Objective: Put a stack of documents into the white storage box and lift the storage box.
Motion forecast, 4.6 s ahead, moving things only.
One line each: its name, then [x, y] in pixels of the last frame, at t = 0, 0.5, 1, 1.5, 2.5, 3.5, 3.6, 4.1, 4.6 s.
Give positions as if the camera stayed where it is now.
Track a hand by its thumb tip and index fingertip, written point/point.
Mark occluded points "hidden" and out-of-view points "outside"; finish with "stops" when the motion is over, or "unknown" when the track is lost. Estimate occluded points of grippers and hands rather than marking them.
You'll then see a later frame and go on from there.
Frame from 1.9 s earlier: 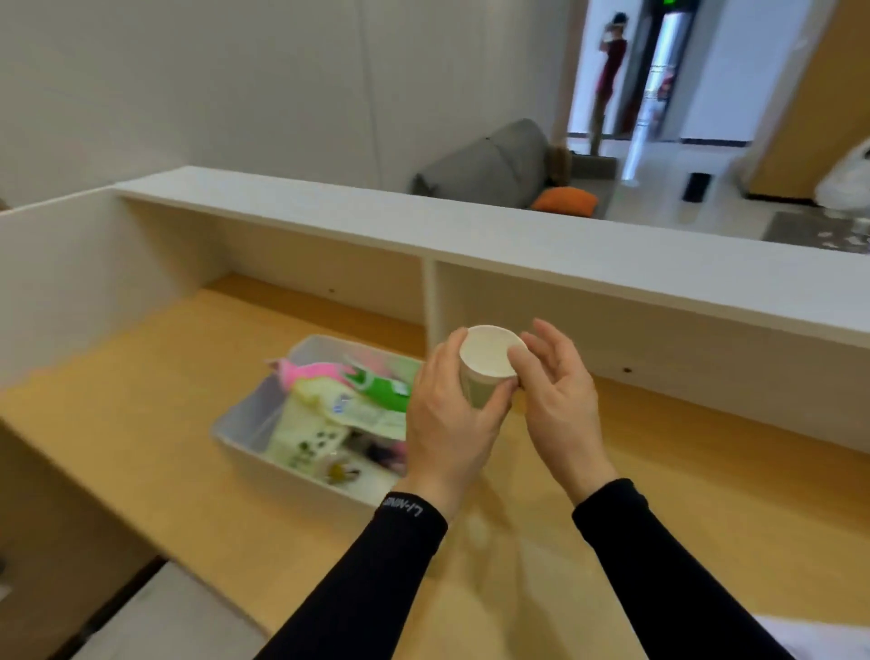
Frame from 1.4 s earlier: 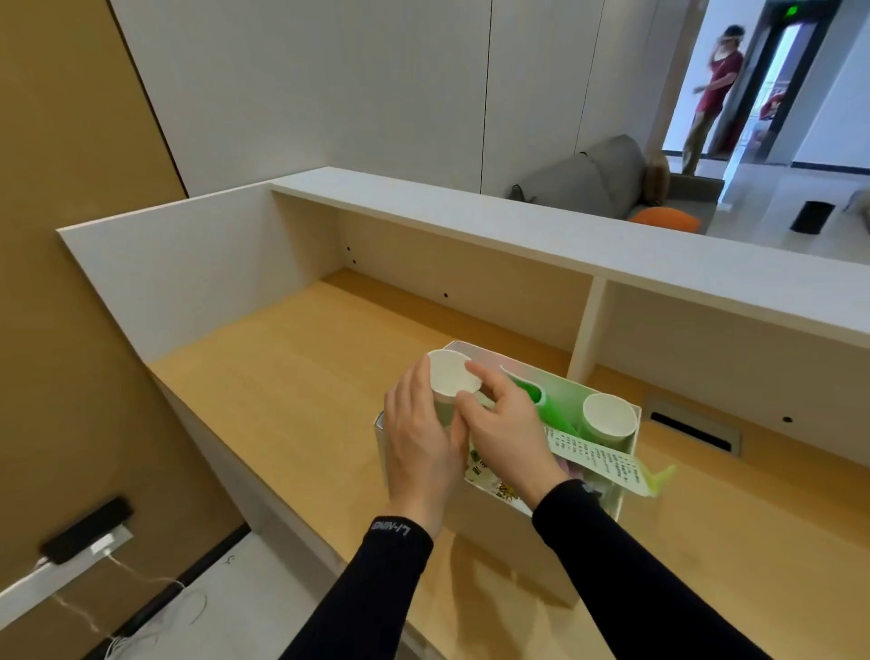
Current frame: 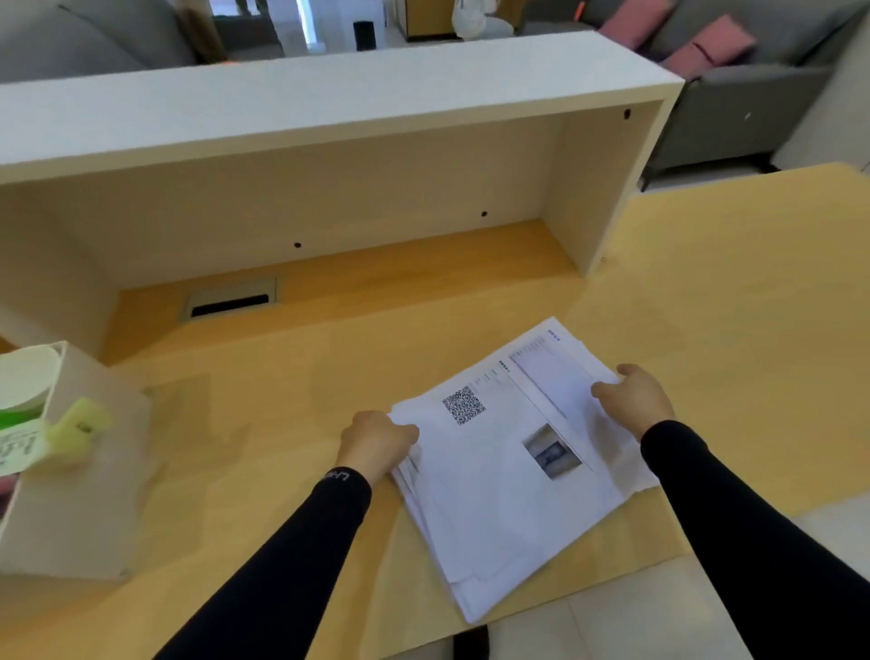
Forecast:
stack of printed documents: [514, 463] [513, 468] [493, 475] [457, 430] outside outside outside outside outside
left hand: [412, 434]/[404, 443] [432, 450]/[421, 449] [402, 460]/[384, 460] [368, 450]/[375, 440] outside outside outside outside outside
right hand: [599, 390]/[618, 373] [571, 389]/[592, 405] [561, 395]/[560, 401] [528, 365]/[527, 364] outside outside outside outside outside/[17, 402]

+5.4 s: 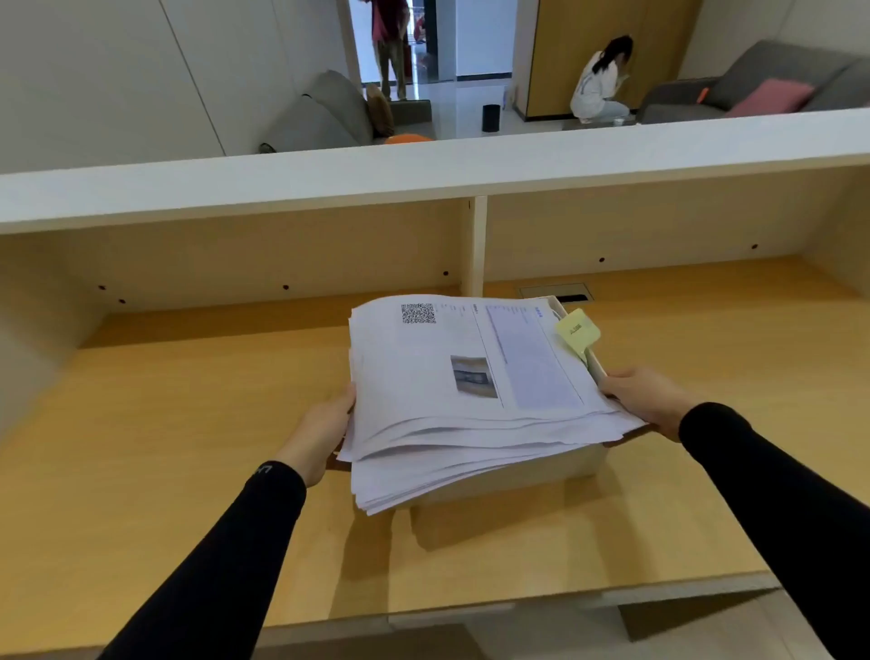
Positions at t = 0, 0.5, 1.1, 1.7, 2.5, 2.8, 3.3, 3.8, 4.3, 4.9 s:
stack of printed documents: [469, 392] [467, 402] [395, 621] outside outside outside outside outside outside outside
white storage box: [489, 469] [480, 490] outside hidden outside outside outside outside outside [299, 649]
left hand: [359, 378]/[378, 405] [364, 385]/[387, 411] [215, 630]/[249, 623] unknown
right hand: [599, 390]/[595, 407] [620, 431]/[595, 442] outside unknown

